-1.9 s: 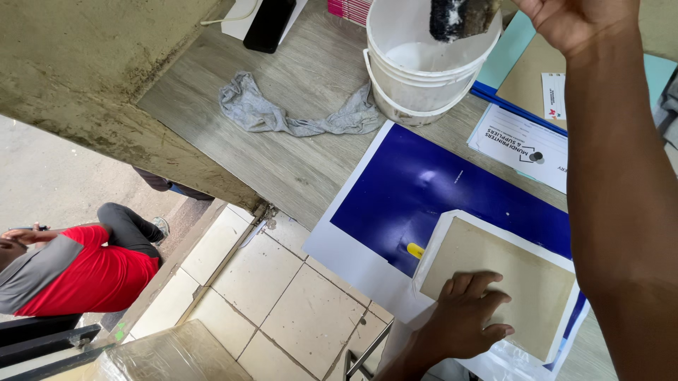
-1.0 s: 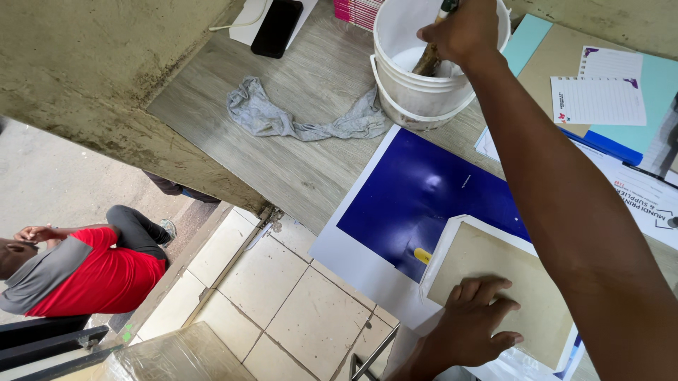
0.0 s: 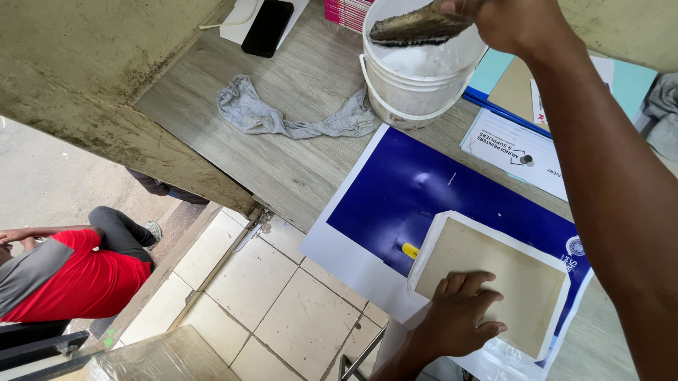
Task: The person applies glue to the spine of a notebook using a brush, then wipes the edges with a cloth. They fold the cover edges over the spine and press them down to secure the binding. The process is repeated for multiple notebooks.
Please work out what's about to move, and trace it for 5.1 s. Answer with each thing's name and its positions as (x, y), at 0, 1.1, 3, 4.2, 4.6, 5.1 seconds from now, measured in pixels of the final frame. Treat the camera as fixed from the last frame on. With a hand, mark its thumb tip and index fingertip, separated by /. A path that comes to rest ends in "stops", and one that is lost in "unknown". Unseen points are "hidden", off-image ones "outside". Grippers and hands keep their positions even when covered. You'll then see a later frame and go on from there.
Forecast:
wide wooden-handled glue brush: (424, 23) (461, 40) hidden (497, 8) (622, 122) (619, 354)
left hand: (501, 330)/(497, 302) (502, 328)/(498, 302) (501, 325)/(498, 299) (500, 323)/(497, 298) (500, 318)/(497, 296) (505, 318)/(500, 269)
right hand: outside/(444, 1) (486, 30)/(467, 22) unknown

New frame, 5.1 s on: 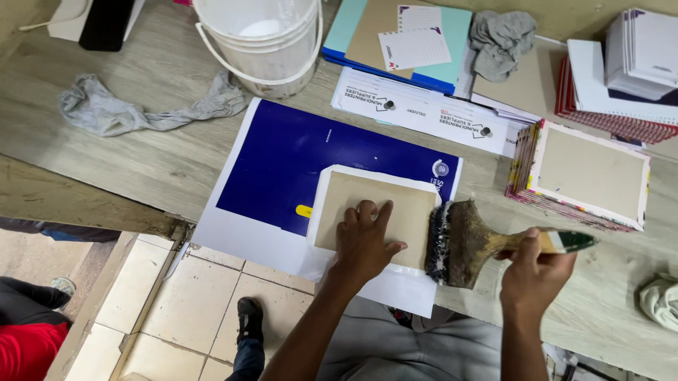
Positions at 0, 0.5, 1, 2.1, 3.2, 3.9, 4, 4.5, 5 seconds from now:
wide wooden-handled glue brush: (482, 243) (477, 219) (507, 236) (326, 234) (320, 234) (349, 279) (329, 281) (412, 296) (494, 126)
left hand: (403, 247)/(389, 206) (403, 245)/(392, 205) (404, 244)/(392, 204) (400, 250)/(390, 230) (400, 249)/(388, 223) (368, 197)/(354, 215) (370, 197)/(353, 213) (367, 199)/(354, 217) (360, 192)/(355, 216)
right hand: (539, 229)/(544, 236) (467, 223)/(480, 253) (494, 234)/(503, 274) (325, 238)/(318, 243) (332, 241)/(308, 232) (365, 308)/(349, 261) (341, 295)/(326, 258) (408, 310)/(400, 275) (496, 142)/(527, 167)

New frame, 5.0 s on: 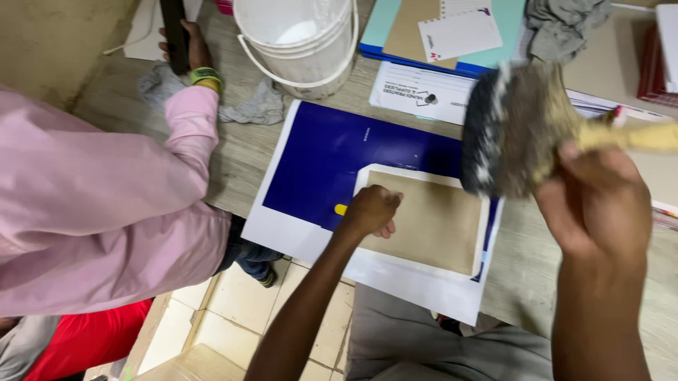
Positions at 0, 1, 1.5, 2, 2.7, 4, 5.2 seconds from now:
wide wooden-handled glue brush: (551, 132) (263, 4) stops
cardboard notebook cover with paper edges: (422, 222) (421, 220) (424, 226) (427, 224) (430, 227) (637, 375) (598, 310)
left hand: (403, 195)/(397, 219) (405, 214)/(397, 223) (444, 283)/(453, 251) (447, 281)/(451, 267) (452, 272)/(447, 276) (226, 161)/(193, 143) (579, 255)/(584, 243)
right hand: (556, 147)/(594, 177) (501, 173)/(492, 175) (533, 320)/(517, 313) (514, 301)/(498, 295) (514, 308)/(500, 304) outside (649, 313)/(669, 288)

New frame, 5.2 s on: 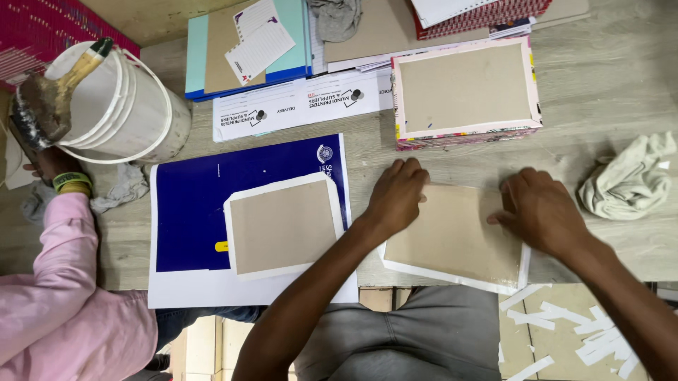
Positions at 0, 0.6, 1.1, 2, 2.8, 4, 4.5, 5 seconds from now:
cardboard notebook cover with paper edges: (458, 235) (447, 256) (446, 249) (445, 254) (442, 253) (451, 271) (430, 274) (434, 263)
crumpled off-white wiping cloth: (627, 180) (624, 177) (498, 201) (507, 215) (499, 213) (666, 139) stops
left hand: (422, 195)/(424, 182) (485, 240)/(482, 218) (472, 230)/(474, 222) (465, 241)/(436, 212) (461, 241)/(436, 225) (421, 273)/(425, 279) (415, 292)/(410, 272) (416, 242)/(424, 230)
right hand: (497, 219)/(506, 189) (590, 212)/(611, 180) (512, 233)/(494, 228) (525, 242)/(505, 237) (503, 227)/(501, 232) (517, 227)/(553, 189) (481, 239)/(477, 247) (488, 223)/(482, 183)

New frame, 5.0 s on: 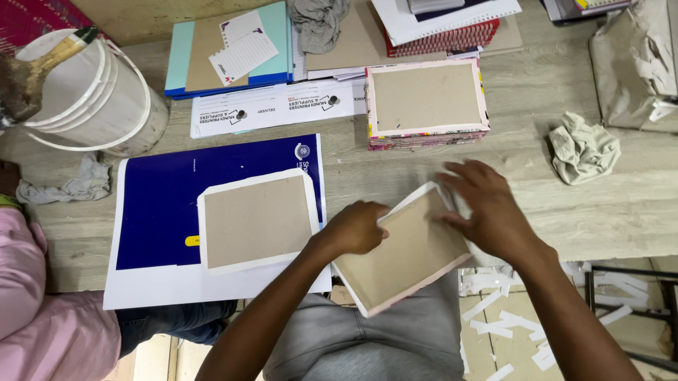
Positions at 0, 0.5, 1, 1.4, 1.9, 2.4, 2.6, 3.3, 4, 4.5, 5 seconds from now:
cardboard notebook cover with paper edges: (403, 250) (426, 231) (416, 237) (420, 234) (417, 229) (419, 224) (418, 226) (416, 224) (409, 224) (415, 228) (421, 238)
crumpled off-white wiping cloth: (584, 149) (584, 149) (584, 149) (480, 166) (449, 178) (449, 178) (458, 183) (393, 159) (379, 157) (448, 179) (529, 177)
left hand: (386, 233)/(394, 223) (391, 201)/(394, 185) (430, 219)/(444, 196) (428, 222)/(443, 206) (433, 214)/(437, 212) (424, 209)/(427, 185) (426, 214)/(428, 184) (419, 214)/(415, 211) (413, 215)/(412, 207) (412, 218)/(412, 205) (370, 210)/(381, 204)
right hand: (448, 214)/(442, 179) (456, 218)/(462, 195) (459, 225)/(468, 213) (461, 199)/(454, 193) (442, 212)/(434, 209) (445, 215)/(439, 208) (458, 225)/(449, 210) (396, 190)/(398, 195) (392, 188)/(393, 194) (458, 218)/(453, 225) (524, 211)/(519, 197)

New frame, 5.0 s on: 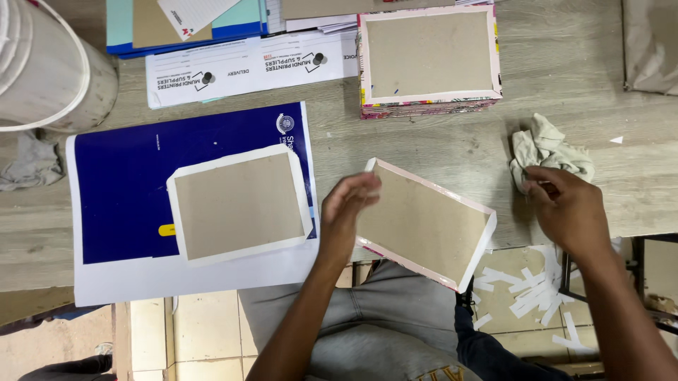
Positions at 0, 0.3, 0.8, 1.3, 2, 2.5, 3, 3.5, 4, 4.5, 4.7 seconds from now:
cardboard notebook cover with paper edges: (424, 224) (413, 231) (431, 230) (423, 255) (433, 283) (441, 291) (437, 282) (443, 295) (435, 246) (425, 283) (419, 284)
left hand: (366, 195)/(378, 185) (410, 270)/(413, 277) (386, 255)/(386, 274) (362, 235)/(372, 247) (412, 238)/(409, 243) (412, 230)/(416, 237) (422, 231)/(417, 239) (413, 231)/(437, 225) (366, 232)/(386, 218) (424, 240)/(422, 235) (427, 244)/(416, 238)
right hand: (533, 186)/(528, 171) (468, 214)/(469, 206) (471, 178)/(461, 183) (472, 196)/(458, 213) (434, 241)/(423, 251) (435, 240)/(421, 247) (434, 240)/(418, 243) (449, 232)/(444, 244) (503, 196)/(497, 197) (441, 245)/(423, 228) (435, 246)/(434, 244)

